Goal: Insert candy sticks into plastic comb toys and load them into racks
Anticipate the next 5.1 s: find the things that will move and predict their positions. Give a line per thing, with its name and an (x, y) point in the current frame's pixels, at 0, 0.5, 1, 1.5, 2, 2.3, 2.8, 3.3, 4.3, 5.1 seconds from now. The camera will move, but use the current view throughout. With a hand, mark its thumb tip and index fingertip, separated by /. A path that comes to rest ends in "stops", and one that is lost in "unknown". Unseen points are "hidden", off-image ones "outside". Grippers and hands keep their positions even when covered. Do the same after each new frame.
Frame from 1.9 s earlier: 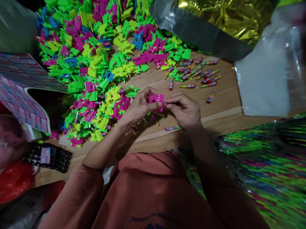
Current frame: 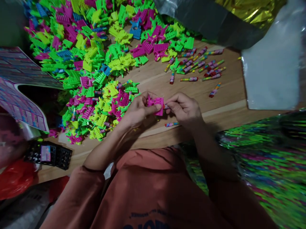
pink plastic comb toy: (156, 105) (155, 104) (156, 105) (119, 95) (124, 106) (125, 103) (135, 99) (148, 99) (155, 103) (153, 105)
red-tipped candy stick: hidden hidden hidden hidden (179, 121) (180, 111) (190, 83) (187, 83) (170, 103) (167, 107)
left hand: (172, 108)/(157, 102) (168, 105)/(154, 101) (169, 106)/(156, 103) (127, 93)/(114, 91) (132, 106)/(121, 101) (135, 103)/(124, 99) (148, 99)/(134, 95) (162, 97)/(151, 97) (167, 102)/(156, 101) (166, 103)/(154, 107)
right hand: (163, 102)/(163, 106) (163, 103)/(161, 107) (164, 104)/(163, 108) (173, 126)/(169, 124) (171, 121)/(170, 120) (178, 112)/(176, 109) (181, 83)/(184, 82) (175, 86)/(177, 84) (164, 104)/(159, 104) (165, 107)/(159, 109)

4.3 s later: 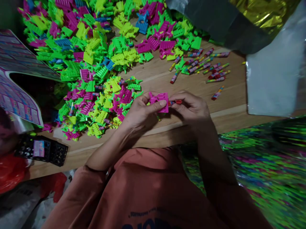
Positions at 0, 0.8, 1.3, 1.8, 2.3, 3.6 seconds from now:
pink plastic comb toy: (160, 102) (157, 104) (159, 107) (159, 109) (89, 95) (147, 96)
red-tipped candy stick: (175, 102) (171, 106) (173, 108) (174, 110) (138, 140) (175, 79)
left hand: (175, 102)/(161, 99) (172, 102)/(158, 106) (171, 104)/(161, 107) (171, 107)/(162, 109) (92, 91)/(89, 92) (160, 94)/(148, 95)
right hand: (169, 104)/(163, 103) (169, 106)/(162, 108) (168, 109)/(164, 107) (169, 112)/(165, 108) (133, 145)/(127, 142) (173, 77)/(172, 77)

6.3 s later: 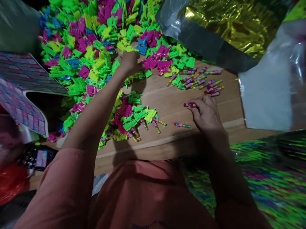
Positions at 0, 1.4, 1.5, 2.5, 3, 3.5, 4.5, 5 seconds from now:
pink plastic comb toy: (149, 63) (165, 100) (164, 102) (159, 109) (137, 111) (133, 122) hidden hidden
red-tipped candy stick: (190, 105) (176, 104) (175, 104) (170, 116) hidden hidden hidden hidden
bunch of wrapped candy sticks: (201, 80) (201, 80) (201, 80) (201, 80) hidden hidden (193, 78) (185, 94)
left hand: (139, 66)/(137, 56) (179, 103)/(168, 97) (177, 103)/(166, 98) (176, 112)/(162, 111) (135, 113)/(136, 105) (117, 116)/(123, 109) (176, 75)/(184, 60) (154, 81)/(168, 74)

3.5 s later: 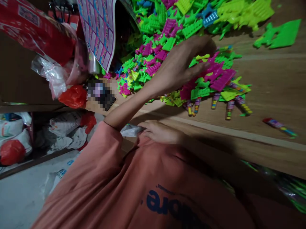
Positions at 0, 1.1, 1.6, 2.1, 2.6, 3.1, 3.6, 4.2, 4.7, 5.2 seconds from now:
pink plastic comb toy: hidden hidden hidden hidden (269, 54) outside outside outside outside outside
left hand: (208, 58)/(215, 54) outside outside (277, 36)/(298, 29) (258, 57)/(280, 45) outside outside outside outside outside
right hand: (143, 132)/(133, 128) outside outside (283, 59)/(278, 57) outside outside outside outside outside outside

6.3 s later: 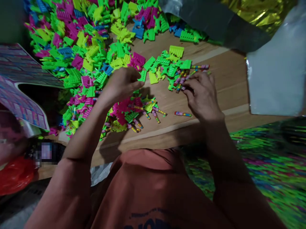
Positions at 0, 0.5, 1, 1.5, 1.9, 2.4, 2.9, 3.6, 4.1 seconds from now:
yellow plastic comb toy: (155, 76) (158, 77) (157, 83) (155, 92) (156, 97) (141, 103) (119, 107) hidden hidden
green plastic comb toy: hidden hidden hidden hidden hidden hidden hidden (159, 76) (155, 91)
red-tipped candy stick: (185, 88) (178, 93) (171, 92) (167, 95) (166, 100) (151, 110) hidden hidden hidden
red-tipped candy stick: hidden hidden hidden hidden hidden hidden (178, 84) (170, 81) (166, 93)
left hand: (142, 86)/(138, 84) (152, 81)/(160, 76) unknown
right hand: (181, 89)/(182, 86) (176, 94)/(175, 94) (169, 91)/(166, 87) (165, 98)/(163, 93) (164, 100)/(162, 98) (156, 110)/(148, 108) (173, 85)/(175, 86) (172, 85)/(167, 77) (163, 94)/(160, 90)

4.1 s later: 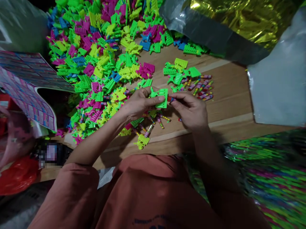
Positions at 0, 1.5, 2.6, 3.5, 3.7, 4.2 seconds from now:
green plastic comb toy: (160, 97) (148, 104) stops
pink plastic comb toy: (145, 70) hidden (169, 101) (161, 108) (154, 108) (134, 109)
red-tipped candy stick: (171, 99) (159, 102) stops
red-tipped candy stick: hidden (194, 98) (180, 102) (174, 111) (169, 114) hidden
left hand: (175, 98)/(162, 95) (146, 72)/(147, 66) (189, 101)/(172, 97) (184, 111)/(168, 106) (169, 113)/(160, 108) (144, 76)/(142, 70)
right hand: (169, 101)/(166, 97) (193, 104)/(190, 102) (179, 104)/(176, 98) (176, 110)/(165, 107) (173, 113)/(166, 107) (189, 101)/(185, 99)

